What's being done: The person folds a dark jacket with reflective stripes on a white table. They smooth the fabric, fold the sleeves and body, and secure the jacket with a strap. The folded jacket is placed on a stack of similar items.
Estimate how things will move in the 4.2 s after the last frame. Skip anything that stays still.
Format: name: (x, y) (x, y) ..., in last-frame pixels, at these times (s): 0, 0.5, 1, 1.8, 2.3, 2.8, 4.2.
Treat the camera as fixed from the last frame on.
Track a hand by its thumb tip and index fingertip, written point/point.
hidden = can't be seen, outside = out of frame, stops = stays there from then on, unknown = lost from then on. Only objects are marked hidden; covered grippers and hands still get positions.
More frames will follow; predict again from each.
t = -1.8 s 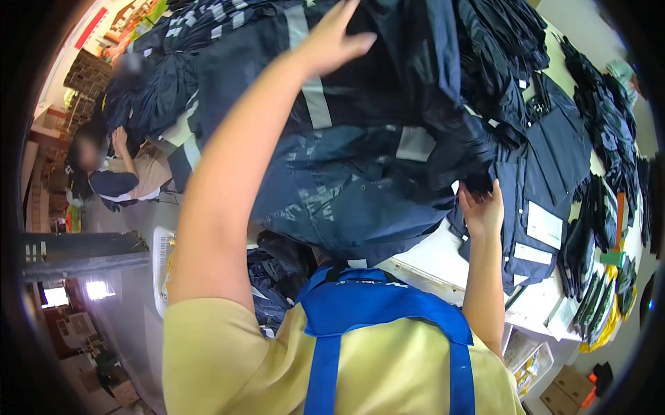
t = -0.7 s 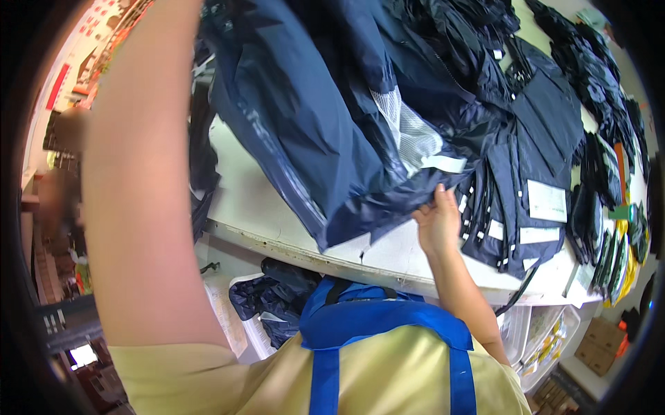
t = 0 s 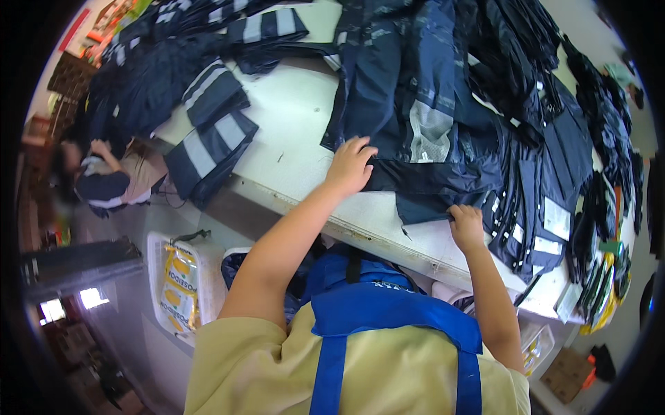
navy jacket with reflective stripes: (410, 109) (409, 175) (427, 199) (421, 184) (426, 184) (424, 191) (422, 169)
left hand: (366, 170)/(371, 153) (417, 241)/(424, 224) (410, 267)/(416, 247) (398, 281)/(401, 261) (379, 261)/(369, 259) (363, 256)/(355, 256) (432, 260)/(444, 229)
right hand: (456, 216)/(454, 210) (448, 283)/(454, 252) (481, 271)/(477, 254) (507, 251)/(500, 241) (514, 227)/(517, 224) (441, 302)/(441, 293) (467, 258)/(467, 240)

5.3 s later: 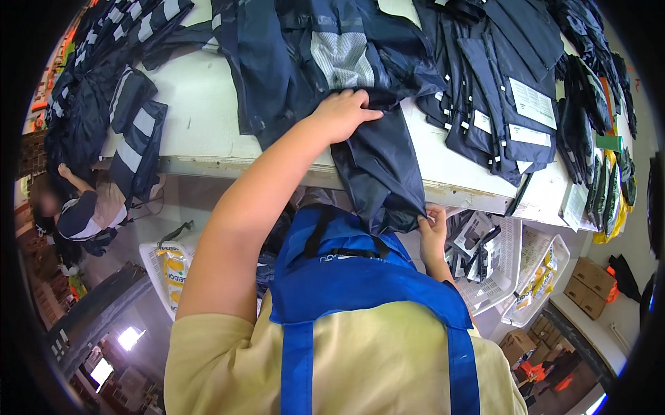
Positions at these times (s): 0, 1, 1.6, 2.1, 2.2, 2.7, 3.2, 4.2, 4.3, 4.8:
navy jacket with reflective stripes: (332, 73) (329, 79) (324, 77) (319, 71) (319, 68) (316, 60) (310, 54) (297, 49) (298, 50) (298, 57)
left hand: (353, 124)/(378, 118) (365, 163)/(377, 140) (377, 188)/(377, 170) (354, 152)/(347, 148) (356, 154)/(349, 149) (356, 144)/(350, 135) (349, 134)/(346, 127) (333, 120)/(335, 108) (362, 123)/(367, 108) (375, 137)/(368, 129)
right hand: (419, 218)/(426, 205) (410, 166)/(408, 154) (393, 159)/(405, 132) (382, 163)/(371, 142) (382, 165)/(371, 146) (372, 140)/(368, 129) (375, 129)/(371, 111) (362, 116)/(369, 105) (366, 117)/(371, 102) (387, 122)/(383, 113)

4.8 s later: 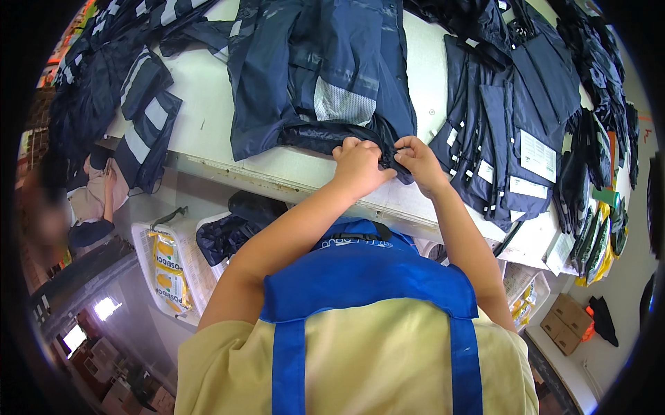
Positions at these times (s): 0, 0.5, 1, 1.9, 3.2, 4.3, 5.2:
navy jacket with reflective stripes: (322, 78) (318, 78) (333, 85) (339, 70) (316, 92) (307, 90) (305, 67)
thread snips with dark strap: (515, 229) (515, 229) (515, 229) (574, 247) (401, 157) (363, 148) (412, 85)
left hand: (384, 171)/(378, 161) (374, 163)/(368, 162) (264, 154)/(252, 143) (265, 152)/(245, 132) (263, 172)/(237, 156) (331, 130)/(314, 129) (331, 115)/(322, 111)
right hand: (397, 157)/(395, 148) (392, 168)/(395, 162) (464, 169)/(473, 154) (564, 262)/(572, 245) (379, 133)/(369, 131) (358, 161)/(356, 139) (374, 94)/(377, 101)

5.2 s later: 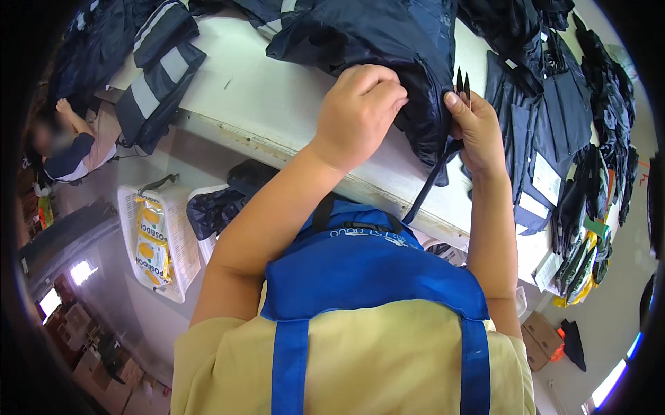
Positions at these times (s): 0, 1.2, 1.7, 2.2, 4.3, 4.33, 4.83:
navy jacket with reflective stripes: (384, 47) (390, 39) (370, 53) (356, 53) (359, 62) (362, 62) (360, 88)
thread snips with dark strap: (463, 91) (480, 103) (433, 200) (389, 123) (393, 131) (393, 134) (459, 171)
left hand: (405, 102)/(400, 96) (382, 174)/(383, 158) (345, 111)/(311, 63) (336, 128)/(328, 69) (343, 148)/(353, 139) (344, 147)/(354, 139) (302, 153)/(293, 115)
right hand: (445, 93)/(439, 99) (456, 105)/(457, 117) (424, 207)/(426, 182) (360, 130)/(365, 126) (385, 149)/(399, 120) (384, 153)/(398, 123) (445, 172)/(450, 176)

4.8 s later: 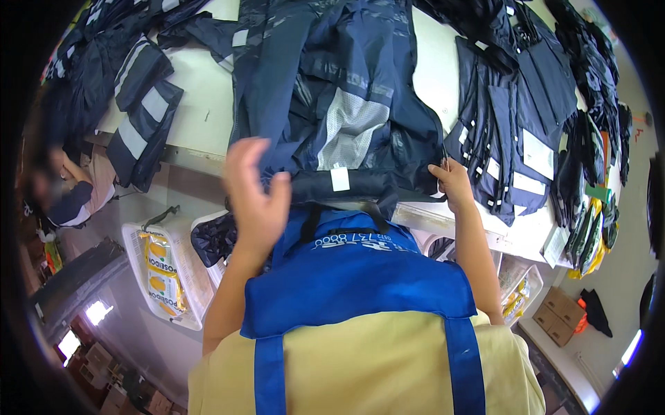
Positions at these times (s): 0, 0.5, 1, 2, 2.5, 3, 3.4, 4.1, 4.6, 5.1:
navy jacket with reflective stripes: (332, 99) (334, 97) (323, 98) (340, 88) (339, 85) (339, 82) (328, 80) (330, 52) (376, 68) (366, 79)
thread snips with dark strap: (445, 163) (448, 169) (409, 191) (485, 171) (444, 159) (447, 161) (442, 167) (393, 109) (393, 114) (393, 122)
left hand: (280, 175)/(265, 141) (415, 181)/(411, 145) (388, 144)/(387, 152) (414, 156)/(419, 152) (417, 158)/(420, 158) (414, 158)/(415, 160) (419, 161)/(429, 145) (395, 188)/(400, 153) (245, 116)/(235, 108) (317, 188)/(316, 185)
right hand: (430, 166)/(437, 169) (427, 184)/(412, 151) (394, 191)/(401, 175) (492, 168)/(482, 155) (441, 175)/(454, 158) (447, 173)/(458, 158) (430, 175)/(438, 161) (377, 120)/(387, 117) (519, 149)/(521, 143) (382, 125)/(375, 132)

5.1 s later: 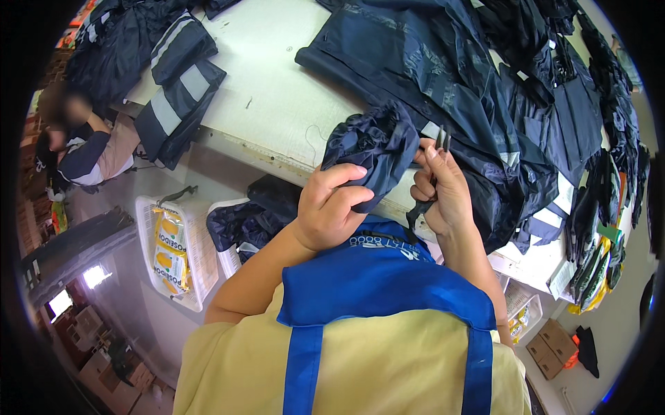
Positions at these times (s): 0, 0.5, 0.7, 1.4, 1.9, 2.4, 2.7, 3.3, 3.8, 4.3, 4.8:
navy jacket with reflective stripes: (426, 99) (433, 98) (431, 102) (446, 108) (443, 100) (446, 101) (445, 102) (446, 102) (449, 103) (453, 104) (456, 103)
thread snips with dark strap: (443, 143) (459, 165) (481, 161) (492, 167) (461, 190) (481, 190) (480, 257) (453, 208) (466, 206) (469, 209) (457, 207)
left hand: (363, 195)/(367, 193) (368, 157)/(354, 121) (385, 208)/(399, 183) (381, 204)/(399, 161) (414, 165)/(420, 167) (426, 221)/(427, 187) (409, 211)/(412, 177) (422, 214)/(427, 179) (419, 215)/(418, 186) (414, 217)/(414, 190) (411, 214)/(414, 191)
right hand: (433, 145)/(424, 150) (426, 178)/(430, 158) (441, 180)/(448, 154) (473, 190)/(467, 183) (434, 202)/(450, 165) (450, 195)/(453, 185) (451, 277)/(460, 228) (451, 220)/(473, 201) (457, 224)/(468, 196) (461, 227)/(469, 204) (451, 227)/(462, 204)

